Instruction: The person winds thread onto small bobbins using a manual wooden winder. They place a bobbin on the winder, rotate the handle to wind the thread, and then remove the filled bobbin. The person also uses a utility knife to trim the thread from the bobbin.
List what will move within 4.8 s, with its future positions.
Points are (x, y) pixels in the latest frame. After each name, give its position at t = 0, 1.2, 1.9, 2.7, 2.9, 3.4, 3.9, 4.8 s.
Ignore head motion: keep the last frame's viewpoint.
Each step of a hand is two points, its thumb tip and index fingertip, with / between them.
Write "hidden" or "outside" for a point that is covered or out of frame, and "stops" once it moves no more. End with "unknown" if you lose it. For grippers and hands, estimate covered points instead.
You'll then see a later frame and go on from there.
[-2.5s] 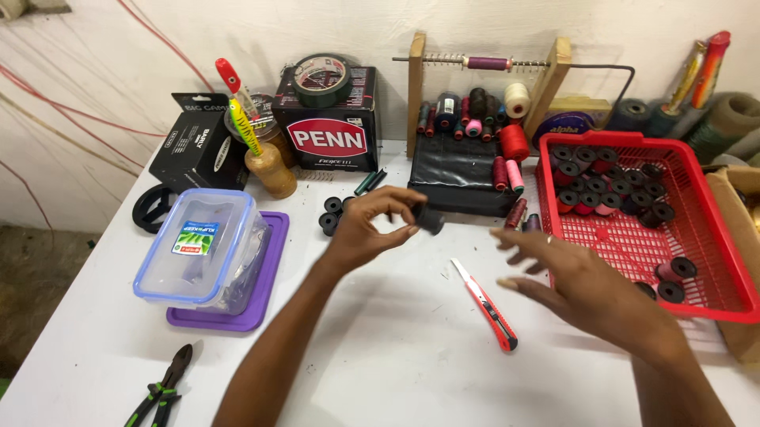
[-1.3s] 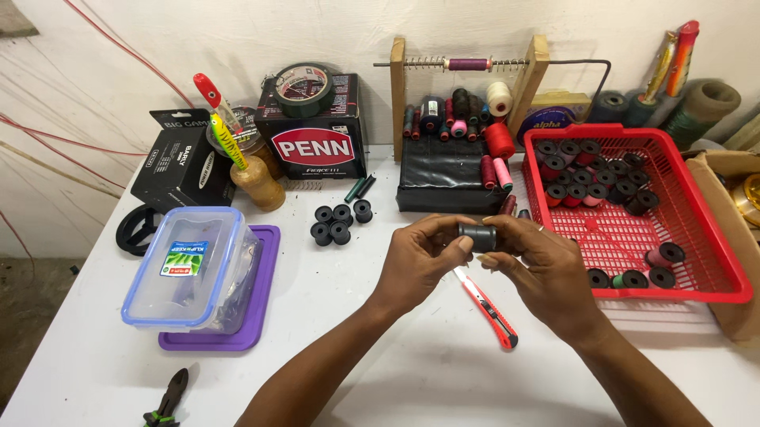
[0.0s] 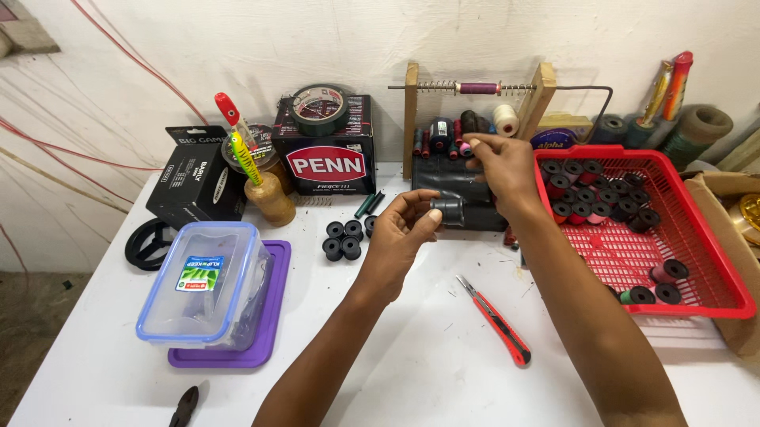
left hand: (438, 213)/(437, 195) (467, 196)/(470, 209) (447, 177)/(442, 166) (389, 96)/(386, 81) (388, 88)/(383, 87) (387, 83)/(384, 86) (395, 83)/(392, 84) (394, 82)/(389, 86)
right hand: (474, 143)/(466, 133) (464, 245)/(454, 238) (485, 165)/(478, 153) (583, 74)/(584, 60) (524, 97)/(526, 71) (443, 94)/(442, 78) (553, 72)/(555, 56) (499, 103)/(495, 77)

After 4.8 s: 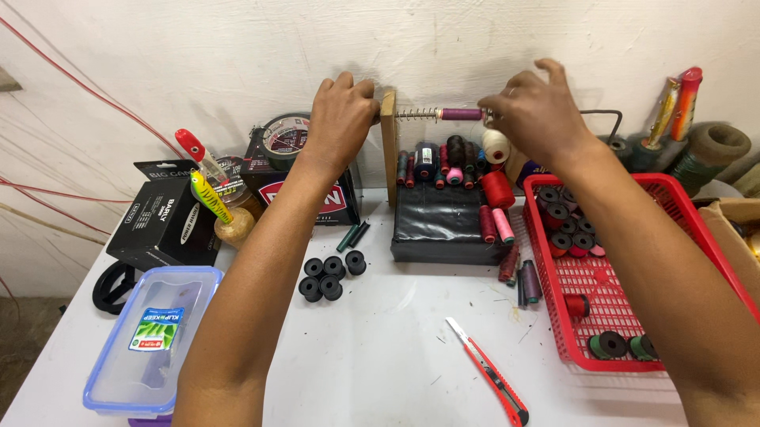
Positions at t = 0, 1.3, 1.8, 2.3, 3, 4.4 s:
right hand: (487, 130)/(481, 102) (432, 127)/(437, 105) (433, 126)/(439, 105) (432, 126)/(434, 110) (419, 118)/(423, 129) (516, 115)/(518, 99)

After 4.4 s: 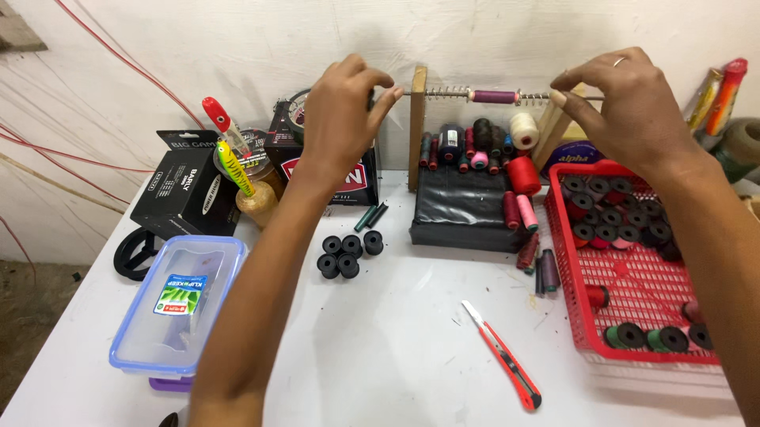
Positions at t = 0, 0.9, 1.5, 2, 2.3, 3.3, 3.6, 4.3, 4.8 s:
black plastic bobbin: hidden (369, 193) (372, 199) (429, 224) (459, 237) (464, 306) (444, 302) (409, 302) (421, 293)
left hand: (400, 91)/(389, 87) (408, 176)/(412, 174) (414, 184)/(418, 177) (440, 186)/(448, 188) (493, 233)/(491, 230) (489, 319)/(482, 315) (470, 314)/(466, 312) (445, 326)/(438, 325) (458, 309)/(445, 311)
right hand: (551, 97)/(554, 81) (490, 129)/(499, 129) (487, 129)/(477, 131) (483, 200)/(473, 198) (478, 249)/(466, 245) (511, 299)/(479, 280) (502, 298)/(496, 291) (513, 298)/(513, 295) (501, 315)/(491, 255)

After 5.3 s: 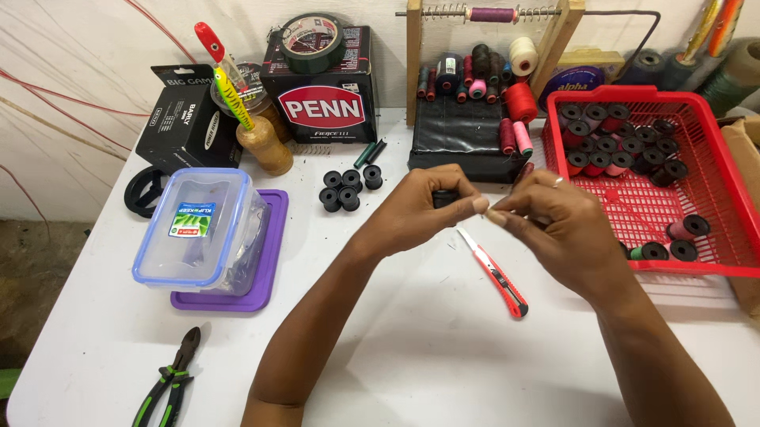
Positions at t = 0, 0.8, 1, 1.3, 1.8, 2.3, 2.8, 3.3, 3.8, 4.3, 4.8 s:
black plastic bobbin: (446, 199) (506, 191) (519, 186) (518, 189) (516, 186) (515, 187) (523, 200) (519, 208) (522, 207) (522, 204) (528, 203)
left hand: (485, 197)/(482, 210) (494, 186)/(495, 171) (514, 206)/(508, 167) (517, 207)/(504, 174) (506, 200)/(498, 171) (505, 192)/(502, 175) (510, 195)/(511, 183) (509, 193)/(511, 190) stops
right hand: (493, 215)/(494, 209) (525, 181)/(522, 180) (545, 174)/(539, 173) (548, 174)/(539, 176) (552, 174)/(553, 177) (552, 230)/(553, 217) (541, 213)/(548, 198) (539, 224)/(540, 219) (536, 214)/(525, 206) (539, 214)/(531, 207) (542, 202)/(536, 197)

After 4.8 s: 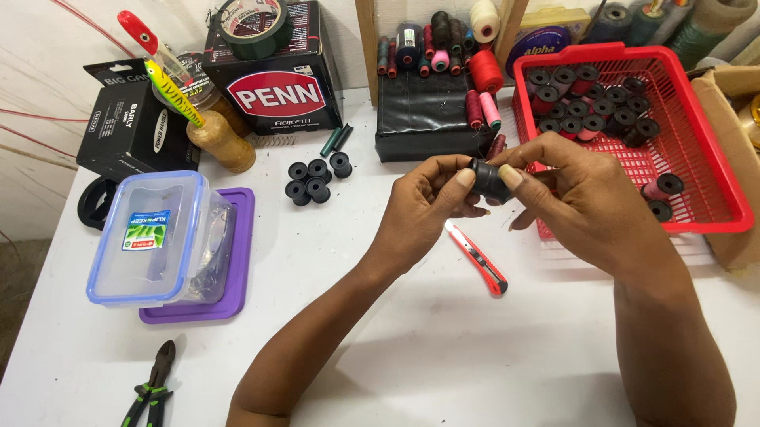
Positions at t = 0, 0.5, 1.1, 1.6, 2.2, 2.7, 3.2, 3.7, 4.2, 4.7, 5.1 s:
black plastic bobbin: (492, 180) (491, 183) (496, 186) (498, 189) (488, 177) (485, 174) (487, 176) (497, 186) (505, 205) (496, 206) (452, 247)
left hand: (469, 174)/(477, 166) (490, 200)/(481, 158) (483, 196)/(486, 159) (485, 193)/(492, 168) (472, 178)/(485, 168) (472, 174)/(483, 165) (485, 180)/(484, 167) (495, 201)/(490, 173) (504, 217)/(498, 193) (486, 208)/(487, 200) (447, 264)/(434, 229)
right hand: (505, 178)/(499, 173) (510, 170)/(509, 176) (515, 166)/(516, 178) (506, 160)/(514, 180) (536, 126)/(497, 131) (536, 162)/(489, 159) (502, 185)/(488, 162) (535, 176)/(502, 169) (549, 162)/(484, 193) (507, 188)/(464, 185) (507, 245)/(483, 217)

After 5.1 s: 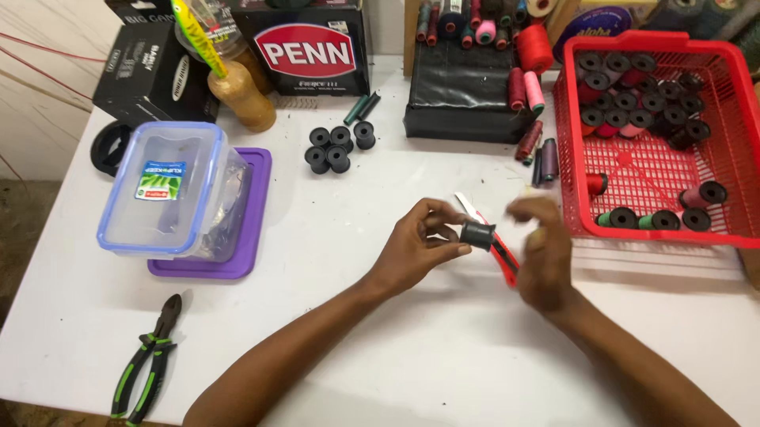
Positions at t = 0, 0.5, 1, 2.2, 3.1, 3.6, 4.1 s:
black plastic bobbin: (477, 234) (480, 253) (473, 245) (470, 246) (469, 243) (471, 220) (482, 208)
left hand: (470, 251)/(460, 213) (472, 266)/(461, 256) (463, 256)/(456, 252) (466, 256)/(451, 245) (465, 254)/(451, 246) (468, 236)/(457, 229) (480, 225)/(470, 213)
right hand: (541, 237)/(516, 206) (479, 266)/(494, 248) (495, 261)/(491, 229) (452, 209)/(463, 182) (453, 221)/(450, 218) (465, 196)/(465, 198) (479, 178)/(479, 183)

